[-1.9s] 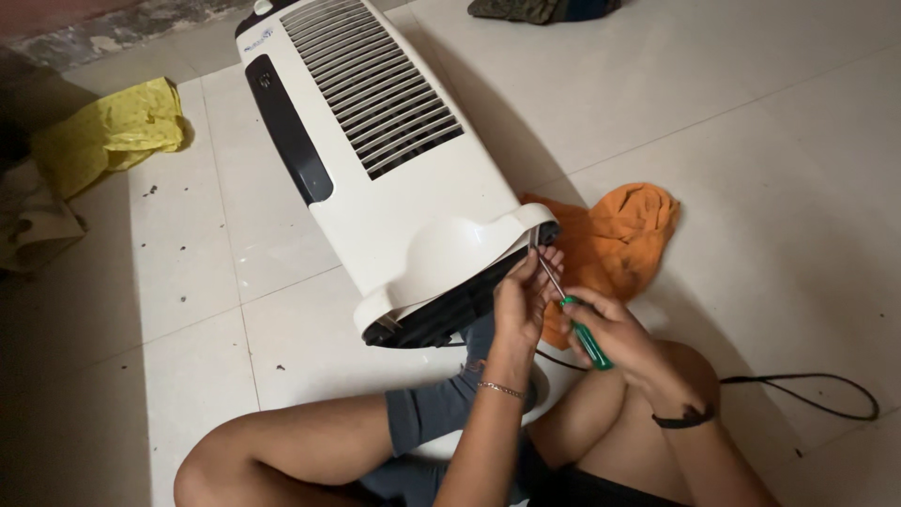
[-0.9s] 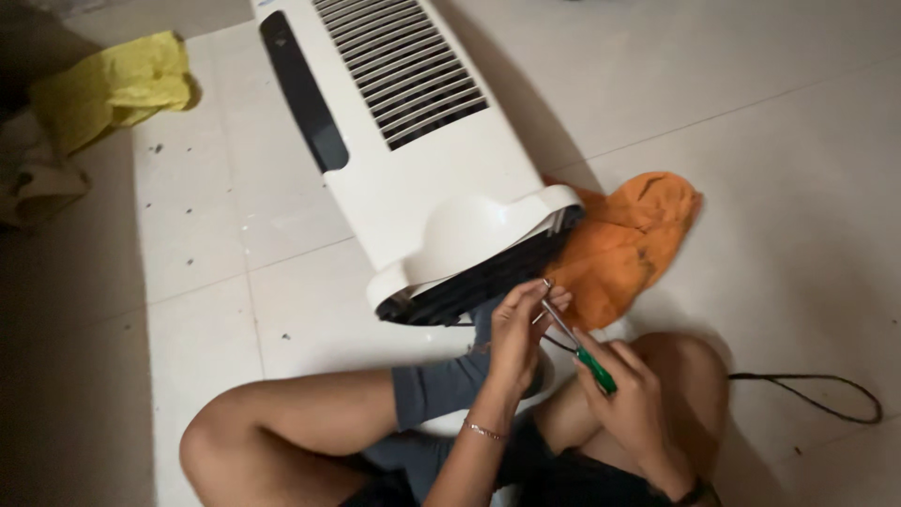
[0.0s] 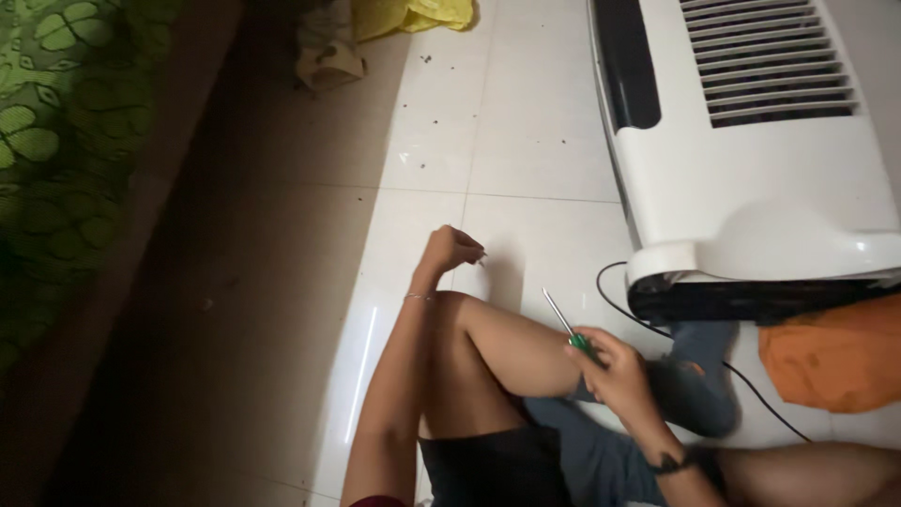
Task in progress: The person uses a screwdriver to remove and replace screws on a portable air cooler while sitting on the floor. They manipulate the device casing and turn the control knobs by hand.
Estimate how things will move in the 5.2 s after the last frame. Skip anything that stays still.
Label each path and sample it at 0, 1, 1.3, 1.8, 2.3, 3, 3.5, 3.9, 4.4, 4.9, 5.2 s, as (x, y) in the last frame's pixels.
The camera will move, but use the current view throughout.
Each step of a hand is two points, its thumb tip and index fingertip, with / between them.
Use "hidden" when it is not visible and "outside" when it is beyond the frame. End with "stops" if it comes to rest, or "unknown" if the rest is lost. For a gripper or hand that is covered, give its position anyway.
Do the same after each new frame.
white and black air cooler: (746, 127) (746, 127) (746, 127) (755, 134) (778, 134) (752, 140) (753, 140) (760, 145) (724, 138) stops
green-handled screwdriver: (577, 338) (608, 375) (835, 382) outside outside outside outside outside outside outside (893, 281)
left hand: (479, 252)/(479, 249) (472, 252)/(477, 243) (611, 276)/(591, 221) (698, 275)/(696, 243) (700, 277)/(691, 245) (714, 295)/(696, 261) (706, 295)/(692, 259) (792, 283)/(778, 243) (858, 303)/outside (849, 285)/(880, 273) (848, 285)/(852, 257)
right hand: (569, 352)/(569, 334) (596, 389)/(605, 373) (803, 357)/(812, 377) (891, 275)/outside outside (859, 300)/outside (868, 294)/outside (865, 297)/outside (824, 297)/outside (809, 290)/(872, 278) (800, 289)/(860, 280)

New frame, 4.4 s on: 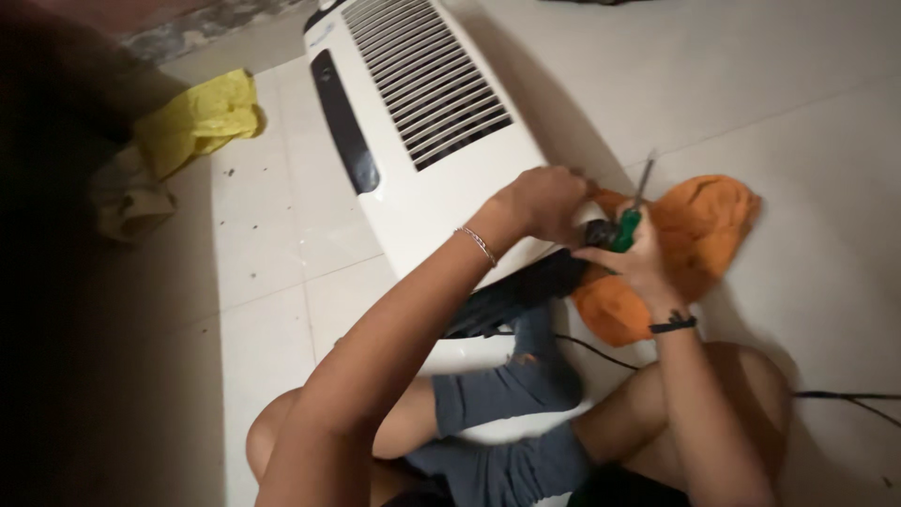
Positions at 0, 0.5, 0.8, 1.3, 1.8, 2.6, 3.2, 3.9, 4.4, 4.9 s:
green-handled screwdriver: (633, 214) (623, 218) (619, 218) (622, 218) (619, 220) (631, 222) (627, 220) (633, 232) (646, 224) (632, 218)
left hand: (576, 250)/(595, 197) (564, 240)/(583, 222) (563, 240)/(559, 218) (565, 242)/(567, 230) (570, 245)/(606, 232) (424, 278)/(396, 222) (404, 313)/(383, 277) (412, 318)/(381, 276) (417, 312)/(382, 281) (410, 302)/(384, 281)
right hand: (579, 251)/(615, 213) (569, 250)/(603, 222) (567, 250)/(600, 226) (576, 250)/(598, 221) (575, 250)/(594, 219) (595, 239)/(613, 210) (594, 230)/(612, 211) (603, 234)/(617, 226) (608, 235)/(634, 226) (601, 226)/(620, 220)

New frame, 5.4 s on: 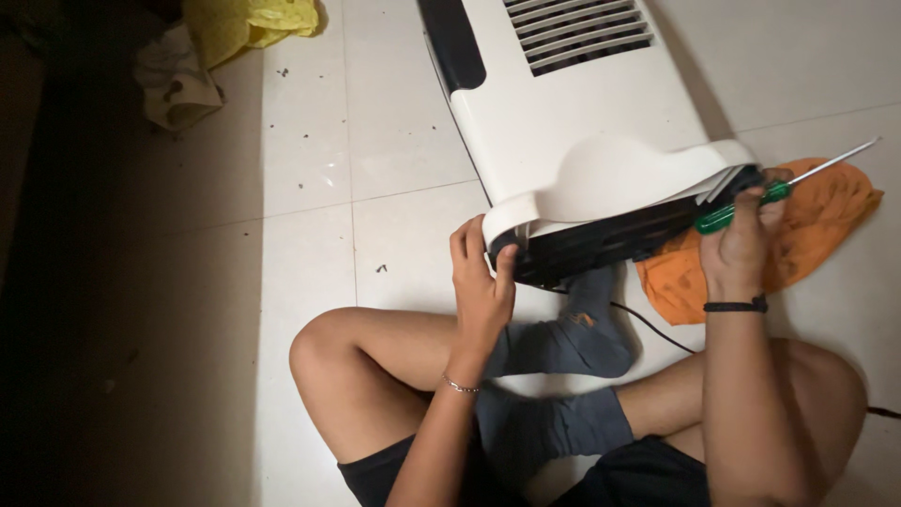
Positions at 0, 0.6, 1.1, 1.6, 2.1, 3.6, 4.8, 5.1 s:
white and black air cooler: (566, 85) (569, 89) (570, 91) (565, 89) (558, 89) (528, 81) (505, 62) (515, 56)
green-handled screwdriver: (779, 189) (781, 189) (782, 184) (778, 184) (780, 182) (669, 231) (828, 198) (818, 197)
orange cloth: (774, 239) (774, 239) (774, 239) (774, 239) (774, 239) (774, 239) (838, 222) (833, 211)
left hand: (510, 243)/(482, 214) (509, 244)/(481, 216) (507, 242)/(480, 217) (508, 234)/(481, 210) (496, 254)/(477, 224) (455, 228)/(431, 212) (614, 194)/(612, 171) (637, 182)/(624, 162)
right hand: (751, 184)/(762, 176) (753, 191)/(755, 181) (766, 182)/(760, 172) (764, 186)/(753, 171) (739, 189)/(755, 189) (605, 247)/(648, 236) (767, 223)/(828, 214) (726, 158)/(761, 148)

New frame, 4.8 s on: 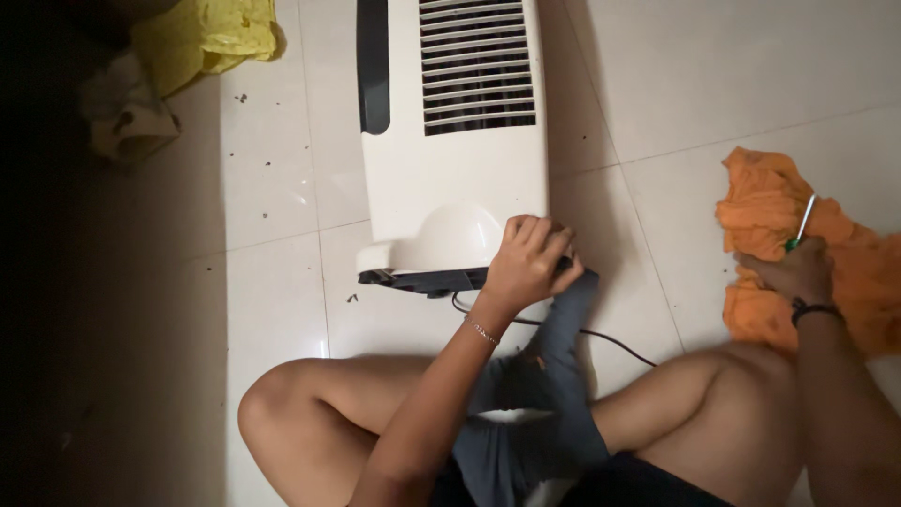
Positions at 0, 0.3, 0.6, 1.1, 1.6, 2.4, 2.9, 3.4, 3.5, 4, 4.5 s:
white and black air cooler: (453, 120) (470, 103) (482, 94) (520, 79) (440, 158) (459, 136) (472, 125) (441, 149) (434, 150) (402, 200) (399, 215)
green-handled screwdriver: (798, 238) (785, 247) (767, 260) (767, 260) hidden hidden hidden hidden hidden hidden hidden
left hand: (572, 255)/(568, 233) (600, 233)/(586, 212) (613, 247)/(607, 189) (522, 219)/(493, 227) (712, 288)/(668, 261) (293, 241)/(242, 237) (401, 283)/(372, 273) (374, 295)/(367, 296) (353, 290)/(330, 277) (391, 341)/(300, 294) (404, 354)/(312, 313)
right hand: (740, 257)/(801, 247) (694, 198)/(730, 186) (589, 143)/(610, 143) (648, 126)/(656, 122) (493, 161)/(502, 101) (510, 218)/(472, 145) (546, 209)/(515, 132) (368, 282)/(316, 197) (372, 281)/(324, 196) (440, 315)/(364, 235) (462, 321)/(378, 248)

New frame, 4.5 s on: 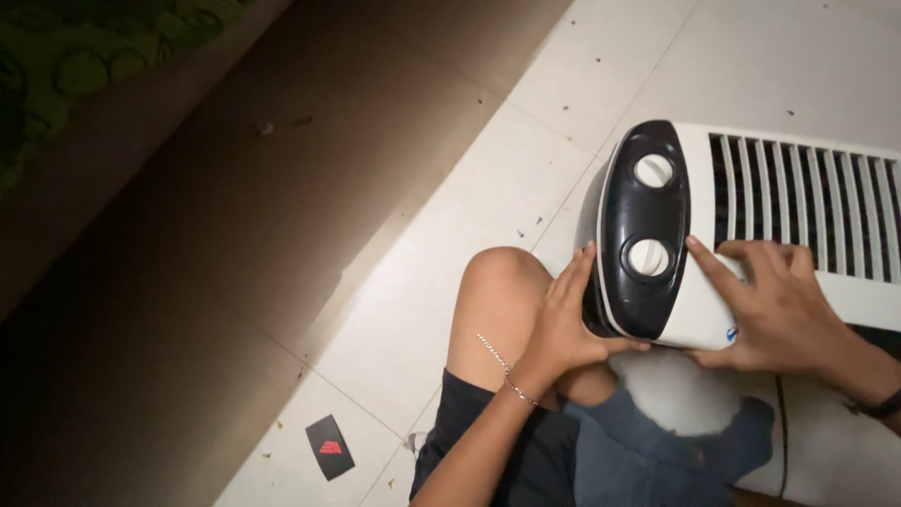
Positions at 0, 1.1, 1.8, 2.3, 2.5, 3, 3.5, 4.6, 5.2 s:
white and black air cooler: (774, 239) (773, 240) (744, 243) (747, 251) (763, 265) (785, 297) (799, 318) (831, 336) outside
left hand: (643, 349)/(587, 245) (636, 358)/(580, 252) (603, 161)/(627, 145) (601, 237)/(627, 217) (616, 248)/(647, 244) (632, 267)/(659, 263) (641, 286)/(658, 289) (608, 260)/(650, 258) (649, 324)/(675, 280)
right hand: (701, 361)/(695, 241) (698, 367)/(694, 242) (704, 244)/(716, 191) (641, 249)/(641, 233) (643, 269)/(641, 248) (665, 283)/(664, 270) (683, 320)/(692, 286) (894, 436)/outside outside

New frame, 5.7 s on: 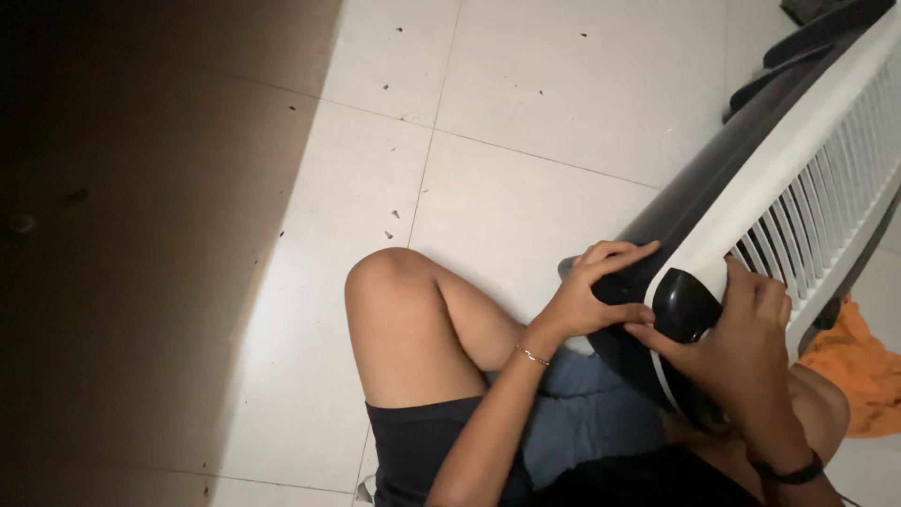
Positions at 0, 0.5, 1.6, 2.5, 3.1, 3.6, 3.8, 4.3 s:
white and black air cooler: (767, 211) (765, 211) (803, 238) (796, 239) (809, 230) (829, 218) (816, 217) (804, 227)
left hand: (648, 318)/(652, 249) (658, 354)/(677, 256) (682, 396)/(711, 300) (723, 435)/(697, 323) (721, 436)/(700, 326) (719, 412)/(717, 315) (719, 420)/(708, 316) (713, 420)/(698, 321)
right hand: (634, 331)/(721, 259) (653, 354)/(751, 293) (686, 402)/(788, 337) (701, 430)/(794, 346) (691, 424)/(716, 365) (744, 419)/(741, 399) (736, 411)/(723, 396) (713, 415)/(714, 407)

